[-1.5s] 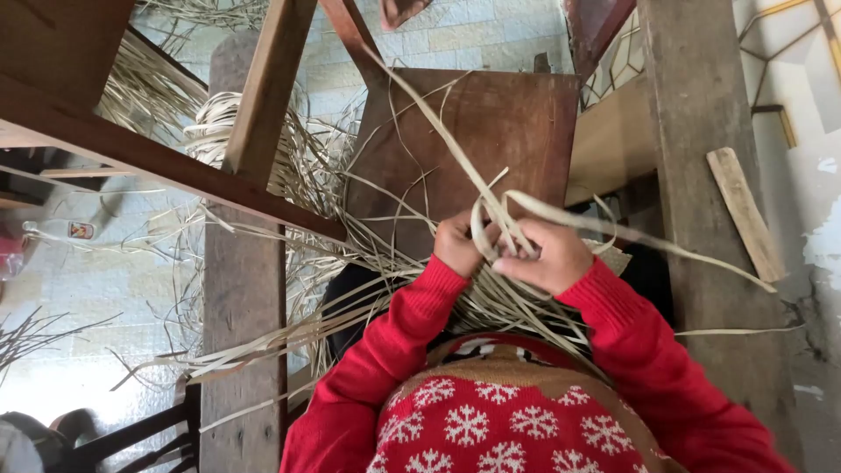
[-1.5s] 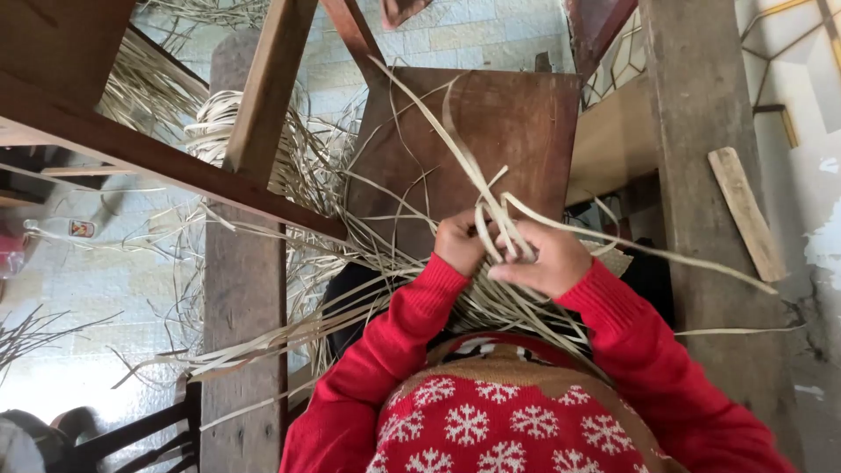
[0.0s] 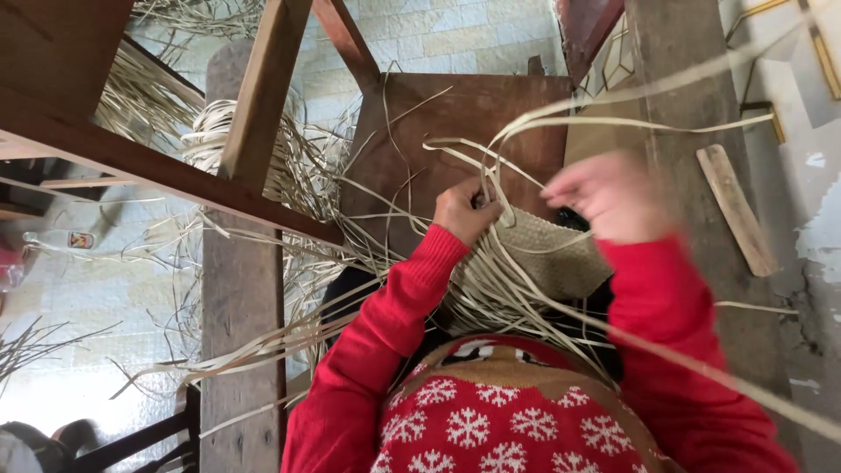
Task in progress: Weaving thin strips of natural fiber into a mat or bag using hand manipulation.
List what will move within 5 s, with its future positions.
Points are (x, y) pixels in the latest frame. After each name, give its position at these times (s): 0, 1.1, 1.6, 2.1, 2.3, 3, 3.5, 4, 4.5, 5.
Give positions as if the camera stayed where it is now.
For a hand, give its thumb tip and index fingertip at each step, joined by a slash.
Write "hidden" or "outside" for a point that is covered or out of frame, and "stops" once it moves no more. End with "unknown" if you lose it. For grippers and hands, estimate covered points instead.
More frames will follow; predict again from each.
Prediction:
partly woven fiber mat with loose strands: (532, 259) (513, 259) (513, 264) (515, 266) (517, 267) (517, 269) (515, 264) (517, 265) stops
left hand: (497, 210)/(490, 207) (481, 188)/(492, 174) (491, 183)/(487, 176) (491, 211)/(486, 205) (489, 207)/(489, 197) (494, 204)/(492, 206) (450, 171)/(451, 184) (491, 199)/(481, 193) (504, 216)/(497, 214) (500, 221)/(499, 215)
right hand: (568, 187)/(556, 184) (493, 196)/(498, 181) (476, 219)/(484, 207) (493, 218)/(496, 207) (498, 220)/(500, 206) (506, 214)/(504, 211) (509, 211)/(505, 208) (513, 207)/(508, 201) stops

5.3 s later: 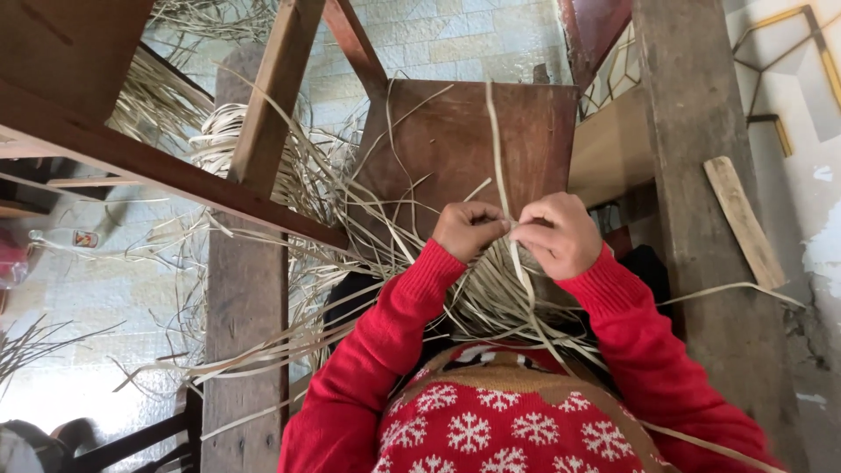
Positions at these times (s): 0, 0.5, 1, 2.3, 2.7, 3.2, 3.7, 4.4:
partly woven fiber mat with loose strands: (528, 282) (540, 273) (533, 275) (525, 264) (530, 260) (536, 269) (528, 272) (537, 259)
left hand: (507, 226)/(508, 219) (525, 245)/(524, 232) (499, 220)/(498, 211) (406, 47)/(423, 44) (392, 126)/(354, 94) (438, 293)/(440, 279) (373, 374)/(372, 361) (378, 398)/(388, 388)
right hand: (515, 234)/(510, 237) (533, 159)/(535, 159) (503, 226)/(504, 229) (514, 236)/(507, 203) (573, 198)/(580, 176) (609, 249)/(614, 232) (587, 294)/(586, 279) (579, 305)/(576, 293)

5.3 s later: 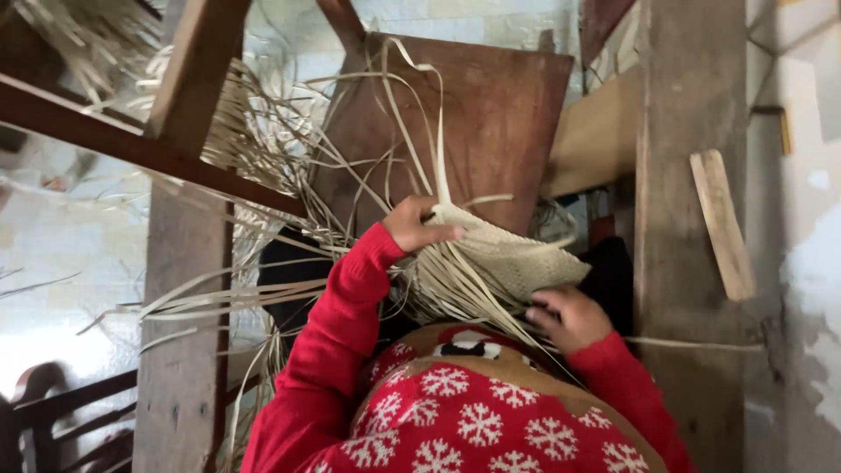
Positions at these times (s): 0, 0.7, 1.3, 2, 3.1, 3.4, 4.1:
partly woven fiber mat with loose strands: (506, 260) (487, 254) (467, 251) (492, 246) (489, 253) (494, 251) (502, 248)
left hand: (463, 237)/(465, 213) (431, 247)/(437, 222) (442, 250)/(441, 225) (329, 338)/(308, 280) (440, 273)/(448, 226) (431, 258)/(444, 232) (436, 256)/(440, 239)
right hand: (530, 314)/(536, 297) (553, 271)/(564, 257) (461, 248)/(464, 235) (514, 230)/(525, 228) (464, 251)/(472, 242) (455, 259)/(470, 250) (447, 274)/(453, 263)

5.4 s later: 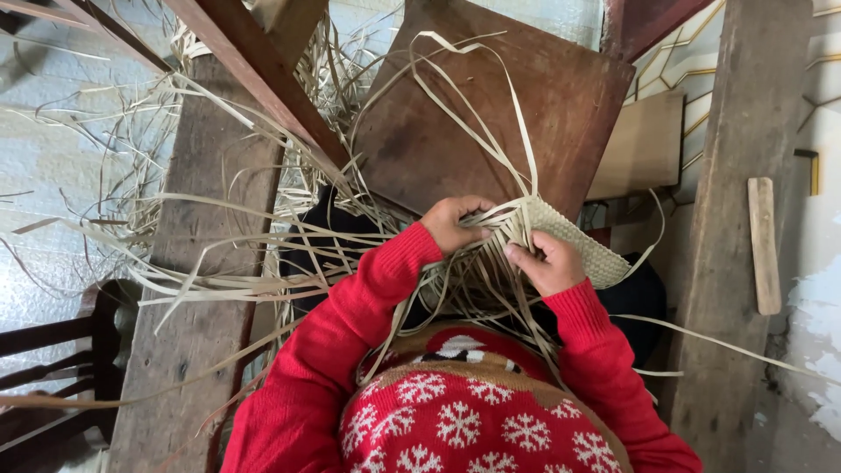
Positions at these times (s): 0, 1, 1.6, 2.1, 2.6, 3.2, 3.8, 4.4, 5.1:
partly woven fiber mat with loose strands: (555, 236) (553, 246) (544, 242) (537, 242) (550, 241) (549, 237) (539, 227) (539, 245) (540, 245)
left hand: (495, 238)/(498, 211) (491, 229)/(494, 204) (481, 215)/(482, 190) (482, 210)/(482, 206) (487, 214)/(492, 211) (490, 218)/(493, 212) (491, 207)/(491, 203) (478, 203)/(481, 208) (493, 211)/(497, 199)
right hand: (502, 251)/(511, 256) (513, 302)/(508, 259) unknown

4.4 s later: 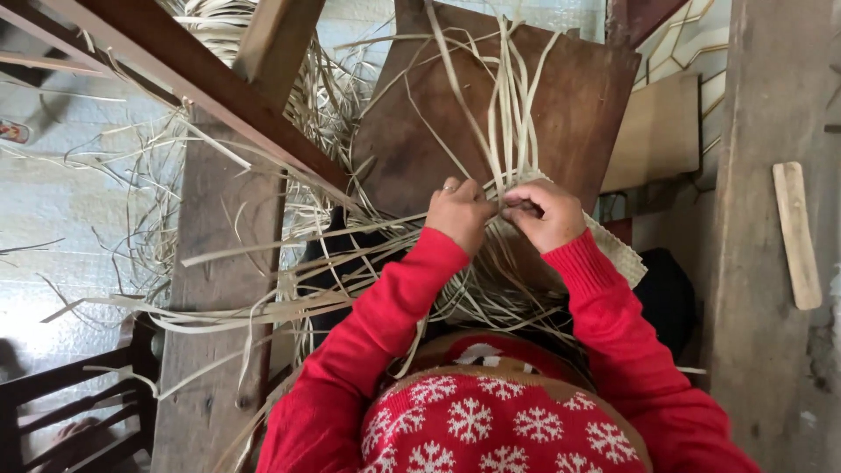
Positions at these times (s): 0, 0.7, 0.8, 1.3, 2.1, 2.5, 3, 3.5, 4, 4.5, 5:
partly woven fiber mat with loose strands: (552, 247) (553, 248) (553, 246) (549, 244) (558, 240) (560, 262) (569, 248) (574, 253) (576, 241) (558, 245) (563, 239)
left hand: (487, 209)/(490, 214) (503, 215)/(505, 203) (501, 212)/(504, 202) (502, 208)/(501, 208) (511, 210)/(501, 216) (514, 223)/(507, 226) (504, 214)/(503, 160) (464, 56)/(479, 45) (494, 50)/(518, 35) (502, 202)/(502, 192) (513, 204)/(508, 194)
right hand: (504, 209)/(506, 194) (510, 195)/(509, 194) (515, 178)/(511, 179) (507, 185)/(511, 177) (634, 174)/(671, 141) (523, 219)/(528, 205) (520, 228)/(535, 229) (524, 224)/(528, 223) (519, 218)/(530, 218) (508, 184)/(517, 178) (514, 203)/(512, 193)

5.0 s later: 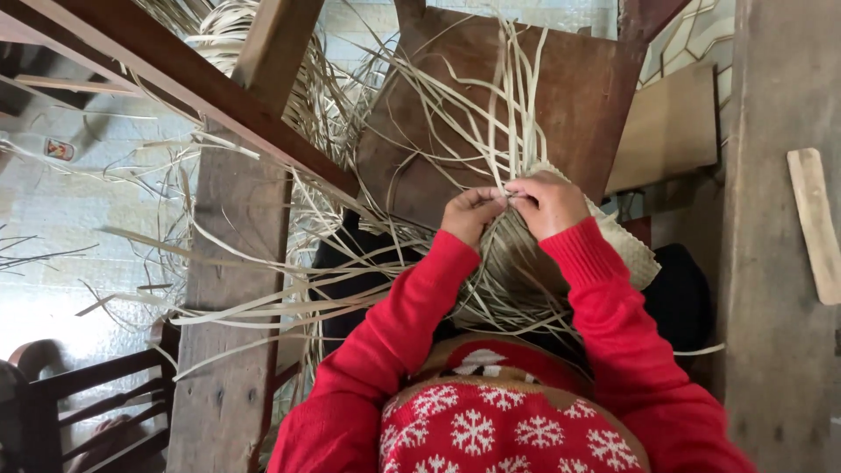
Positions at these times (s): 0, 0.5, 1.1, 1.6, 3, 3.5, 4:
partly woven fiber mat with loose strands: (562, 236) (576, 234) (557, 240) (570, 239) (563, 237) (555, 241) (544, 231)
left hand: (511, 202)/(506, 193) (510, 189)/(501, 174) (503, 353)/(536, 335) (501, 202)/(496, 190) (498, 203)/(502, 200) (498, 196)/(499, 186) (501, 196)/(496, 187)
right hand: (512, 202)/(510, 191) (433, 236)/(450, 224) (542, 241)/(539, 240) (521, 220)/(530, 188) (510, 206)/(508, 210) (498, 176)/(505, 172) (494, 160)/(502, 162)

